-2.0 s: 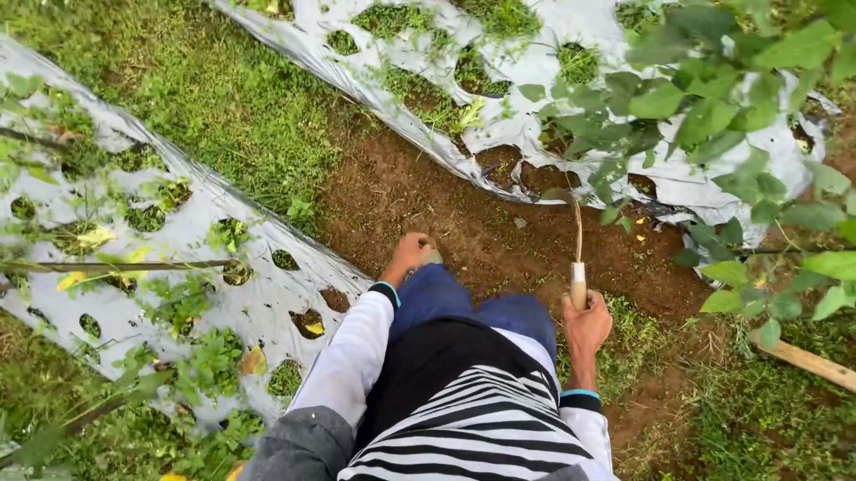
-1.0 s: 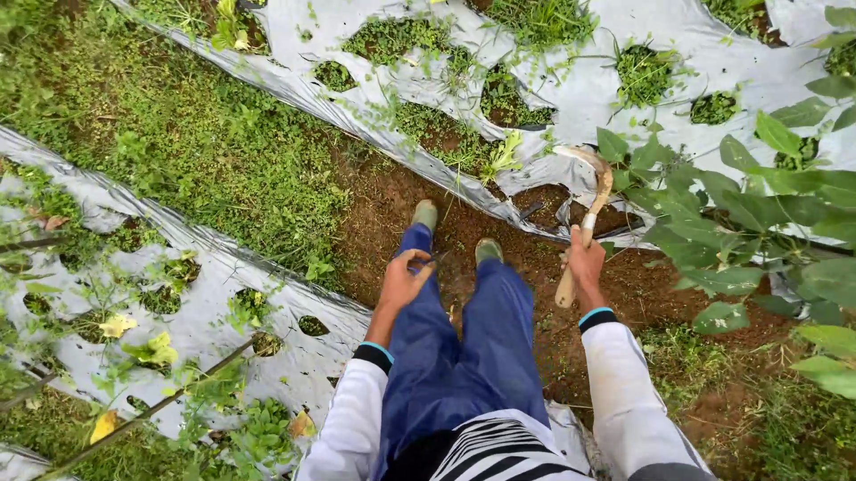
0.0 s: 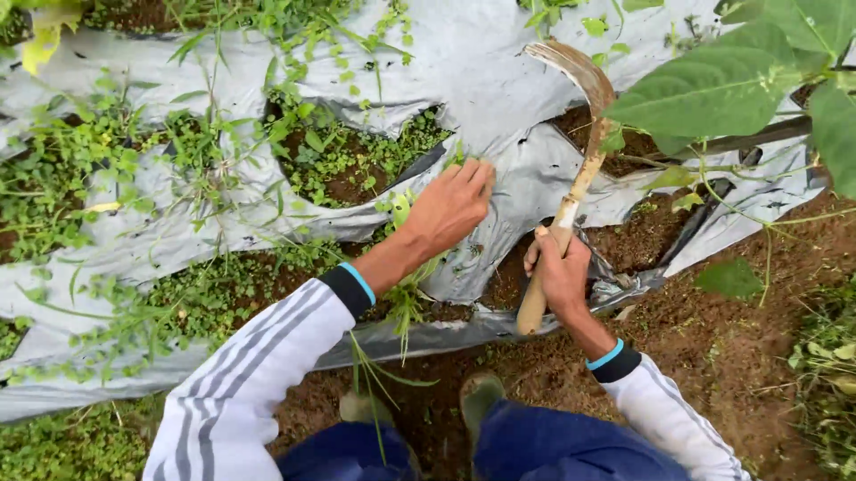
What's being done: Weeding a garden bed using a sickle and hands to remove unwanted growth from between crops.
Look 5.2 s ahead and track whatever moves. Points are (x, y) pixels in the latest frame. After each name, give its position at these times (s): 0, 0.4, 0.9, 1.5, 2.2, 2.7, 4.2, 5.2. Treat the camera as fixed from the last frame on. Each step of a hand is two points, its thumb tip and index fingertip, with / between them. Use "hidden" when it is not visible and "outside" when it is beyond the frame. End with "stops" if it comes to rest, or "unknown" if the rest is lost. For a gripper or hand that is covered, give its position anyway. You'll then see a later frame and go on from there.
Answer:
sickle with wooden handle: (576, 190) (546, 159) (545, 150) (546, 154) (547, 152) (548, 154) (535, 153) (471, 132)
small bunch of green weeds: (461, 155) (454, 151) (470, 184) (468, 172) (467, 162) (460, 157) (422, 137) hidden
left hand: (482, 194)/(488, 179) (458, 182)/(447, 192) (464, 191)/(463, 195) (459, 173)/(457, 173) (447, 169)/(454, 163) (470, 170)/(467, 159) (401, 153)/(402, 159) (426, 146)/(430, 147)
right hand: (539, 227)/(532, 255) (509, 208)/(508, 214) (491, 212)/(516, 199) (499, 211)/(521, 201) (502, 209)/(522, 199) (502, 212)/(523, 200) (486, 207)/(503, 207) (453, 167)/(455, 191)

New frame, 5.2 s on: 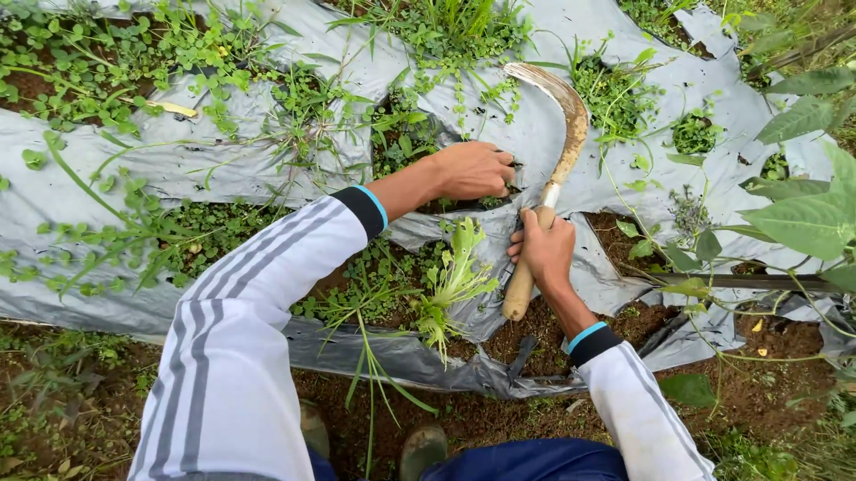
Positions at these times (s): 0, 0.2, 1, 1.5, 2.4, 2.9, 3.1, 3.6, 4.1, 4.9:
small bunch of green weeds: hidden hidden (495, 191) hidden hidden (448, 193) (431, 187) (437, 170) (426, 183) (429, 181)
left hand: (499, 185)/(498, 188) (499, 181)/(488, 186) (493, 161)/(494, 165) (495, 177)/(495, 174) (442, 177)/(441, 185) (438, 175)/(442, 179) (405, 168)/(404, 178) (414, 141)/(420, 143) (396, 162)/(398, 175) (397, 169)/(397, 180)

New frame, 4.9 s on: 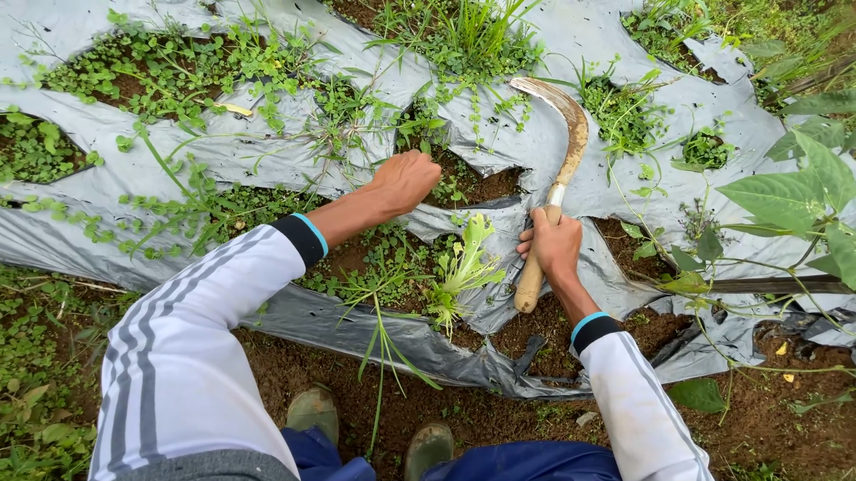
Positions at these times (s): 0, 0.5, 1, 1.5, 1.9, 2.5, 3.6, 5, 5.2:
small bunch of green weeds: (445, 187) (433, 167) (429, 178) (431, 180) (433, 182) (465, 180) (455, 170) (456, 181) (458, 183)
left hand: (416, 175)/(416, 185) (413, 142)/(407, 145) (414, 152)/(410, 154) (410, 129)/(403, 135) (399, 178)/(416, 162) (444, 184)/(449, 160) (424, 167)/(453, 136) (430, 169)/(446, 152) (434, 169)/(441, 169)

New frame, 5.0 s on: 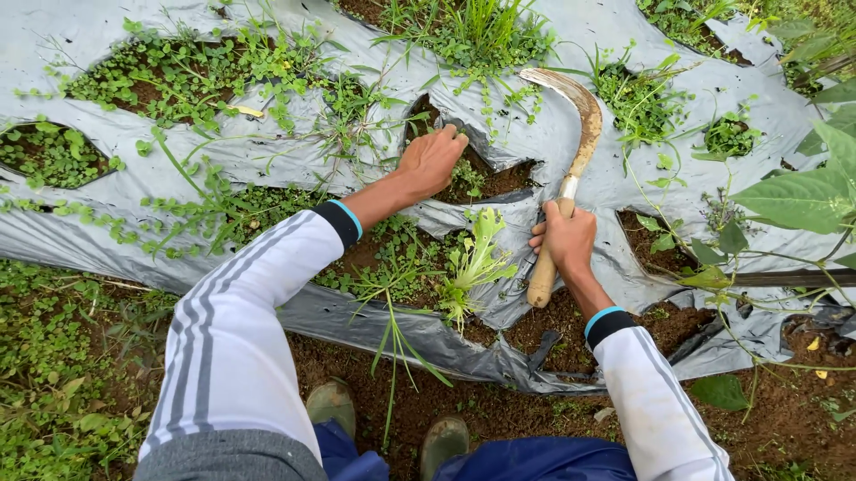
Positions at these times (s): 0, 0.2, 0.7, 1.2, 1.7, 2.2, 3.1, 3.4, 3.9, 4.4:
small bunch of green weeds: (465, 176) (468, 178) (441, 161) (457, 176) (462, 144) (462, 170) (432, 158) (436, 167) (427, 179) (430, 178)
left hand: (440, 165)/(455, 148) (443, 164)/(451, 164) (422, 141)/(425, 142) (432, 191)/(442, 164) (432, 147)/(444, 118) (441, 154)/(446, 160) (405, 129)/(408, 146) (404, 145)/(442, 153) (409, 158)/(424, 161) (416, 196)/(439, 171)

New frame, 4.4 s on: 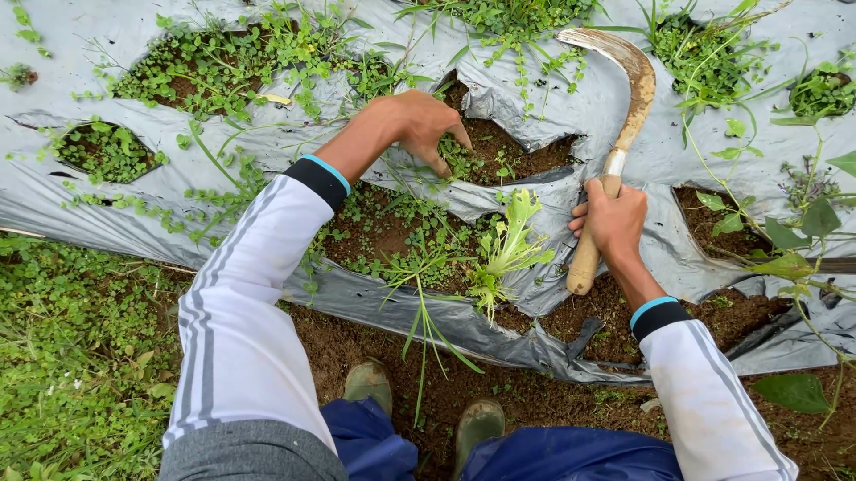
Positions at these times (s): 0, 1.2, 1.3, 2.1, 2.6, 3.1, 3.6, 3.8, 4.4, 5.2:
small bunch of green weeds: (457, 158) (452, 149) (453, 124) (485, 140) (492, 147) (512, 171) (491, 156) (491, 173) (509, 163) (477, 147)
left hand: (443, 177)/(467, 149) (437, 129)/(440, 138) (430, 106)/(435, 113) (462, 128)/(475, 123) (461, 132)/(491, 133) (491, 168)/(521, 166) (468, 152)/(500, 147) (470, 167)/(497, 165) (478, 142)/(516, 147) (442, 122)/(438, 130)

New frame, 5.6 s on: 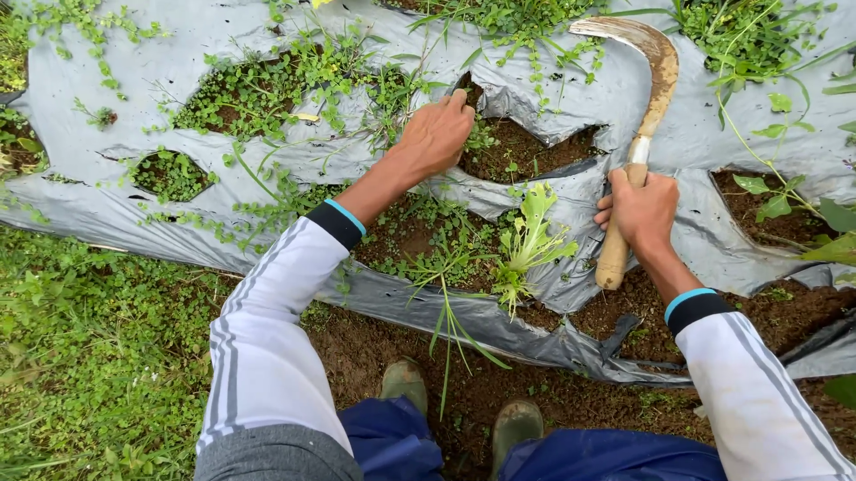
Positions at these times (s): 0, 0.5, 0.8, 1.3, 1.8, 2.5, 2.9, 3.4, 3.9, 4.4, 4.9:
sickle with wooden handle: (642, 140) (643, 139) (645, 139) (643, 138) (642, 137) (641, 136) (641, 135) (642, 136) (642, 134) (638, 138) (513, 177)
small bunch of green weeds: (479, 136) (504, 157) (497, 132) (525, 167) (525, 156) (514, 147) (521, 163) (534, 166) (508, 150) (525, 164) hidden
left hand: (457, 129)/(457, 130) (474, 141)/(477, 142) (473, 119)/(469, 118) (510, 184)/(525, 152) (504, 163)/(529, 146) (483, 142)/(503, 148) (502, 159)/(541, 149) (514, 151)/(542, 159) (501, 162)/(503, 133) (515, 156)/(503, 165) (378, 272)/(386, 275)
right hand: (615, 176)/(604, 196) (616, 177)/(604, 197) (616, 177)/(605, 197) (615, 174)/(604, 197) (615, 174)/(603, 194) (612, 172)/(602, 193) (614, 174)/(604, 194) (614, 172)/(604, 192) (614, 171)/(611, 191) (609, 175)/(610, 191) (498, 228)/(500, 238)

